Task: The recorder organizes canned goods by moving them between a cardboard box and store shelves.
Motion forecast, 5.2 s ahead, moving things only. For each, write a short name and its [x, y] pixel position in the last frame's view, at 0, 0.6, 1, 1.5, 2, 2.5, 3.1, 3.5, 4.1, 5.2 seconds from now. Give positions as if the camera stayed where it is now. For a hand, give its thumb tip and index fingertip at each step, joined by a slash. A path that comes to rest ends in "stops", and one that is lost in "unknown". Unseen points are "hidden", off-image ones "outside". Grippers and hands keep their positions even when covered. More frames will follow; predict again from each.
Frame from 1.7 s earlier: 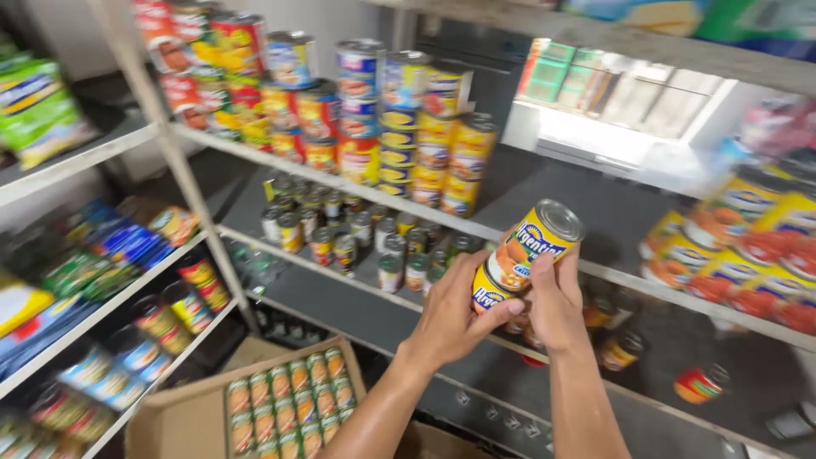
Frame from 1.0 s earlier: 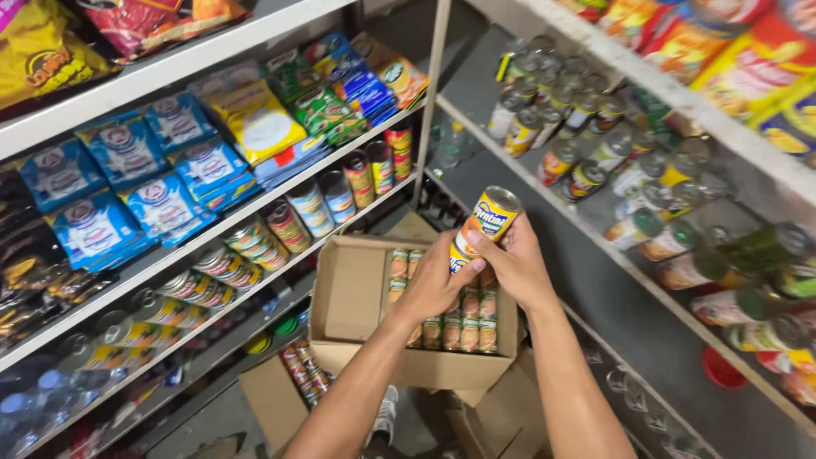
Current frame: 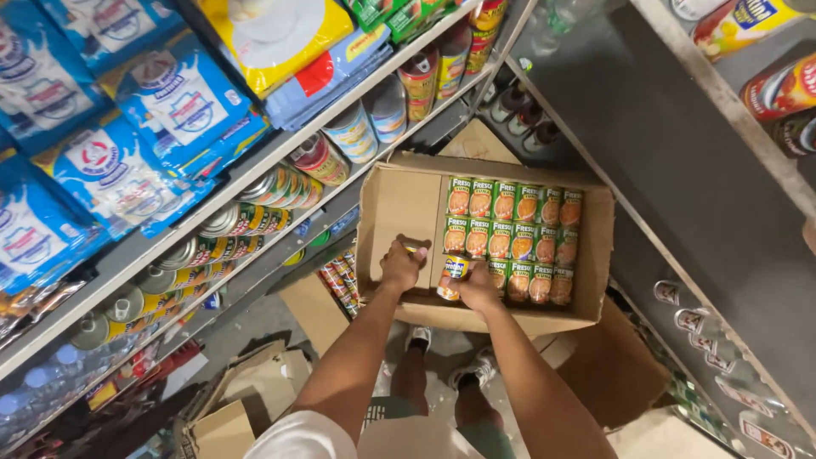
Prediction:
yellow Argentina meat loaf can: [412, 256] [414, 263] [416, 266] [417, 265] [420, 258] [435, 263] [740, 375] outside [690, 402] [415, 229]
left hand: [424, 249]/[403, 247] [442, 258]/[436, 259] [455, 272]/[439, 269] [456, 268]/[443, 260] [428, 262]/[405, 247] [445, 280]/[424, 262] [708, 364]/[690, 309] [784, 384]/[785, 353] [622, 312]/[637, 300] [418, 235]/[417, 221]
right hand: [444, 280]/[449, 274] [448, 278]/[465, 277] [450, 279]/[460, 278] [449, 297]/[463, 290] [445, 299]/[465, 290] [461, 276]/[464, 278] [715, 317]/[646, 298] outside/[799, 330] [698, 303]/[621, 278] [413, 254]/[423, 231]

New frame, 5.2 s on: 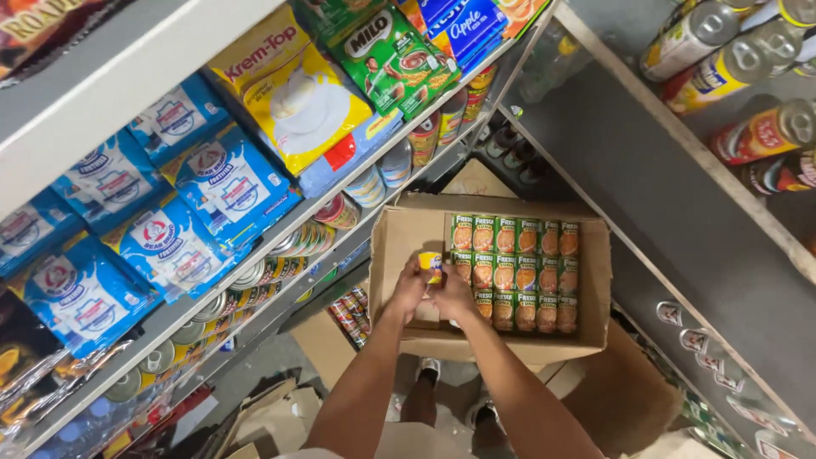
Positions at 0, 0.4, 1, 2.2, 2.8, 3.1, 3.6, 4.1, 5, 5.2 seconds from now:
yellow Argentina meat loaf can: [431, 268] [437, 244] [446, 240] [439, 226] stops
small light green can: hidden hidden hidden hidden hidden outside outside outside [643, 96] [548, 152]
left hand: [433, 272]/[432, 258] [439, 249]/[440, 231] [439, 243]/[427, 233] [638, 121]/[635, 106] outside outside outside outside [594, 151]/[582, 100] [530, 196]/[518, 157]
right hand: [429, 290]/[438, 268] [432, 262]/[441, 248] [455, 260]/[460, 246] [658, 159]/[672, 131] [764, 23]/outside outside outside outside [675, 78]/[618, 54] [578, 134]/[534, 120]

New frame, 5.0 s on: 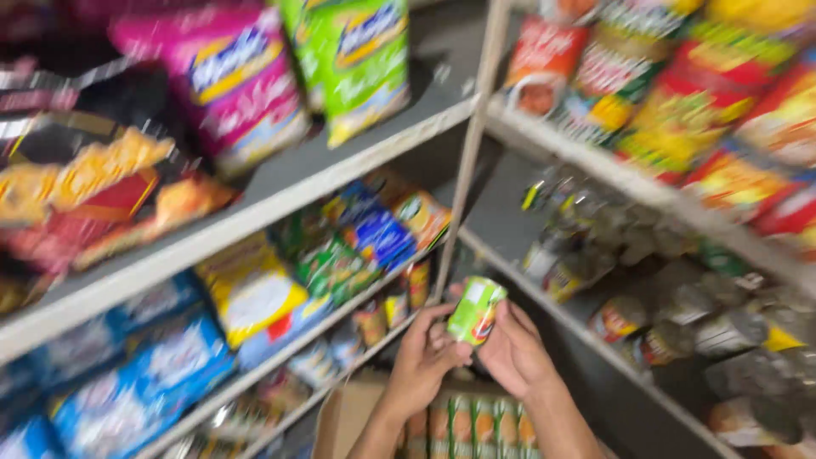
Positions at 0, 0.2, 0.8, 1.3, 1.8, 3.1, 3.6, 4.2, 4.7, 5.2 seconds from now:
small light green can: [476, 311] [440, 348] [401, 447] [412, 417] [409, 426] [524, 240] [515, 245] stops
left hand: [466, 347]/[457, 309] [437, 384]/[429, 350] outside/[382, 445] [398, 445]/[375, 398] [394, 447]/[385, 407] [528, 261]/[520, 230] [512, 376]/[508, 403] outside outside outside
right hand: [503, 298]/[470, 282] [464, 333]/[434, 321] [406, 430]/[402, 427] [410, 404]/[410, 410] [411, 413]/[410, 420] [522, 312]/[540, 287] [553, 380]/[550, 361] outside outside outside

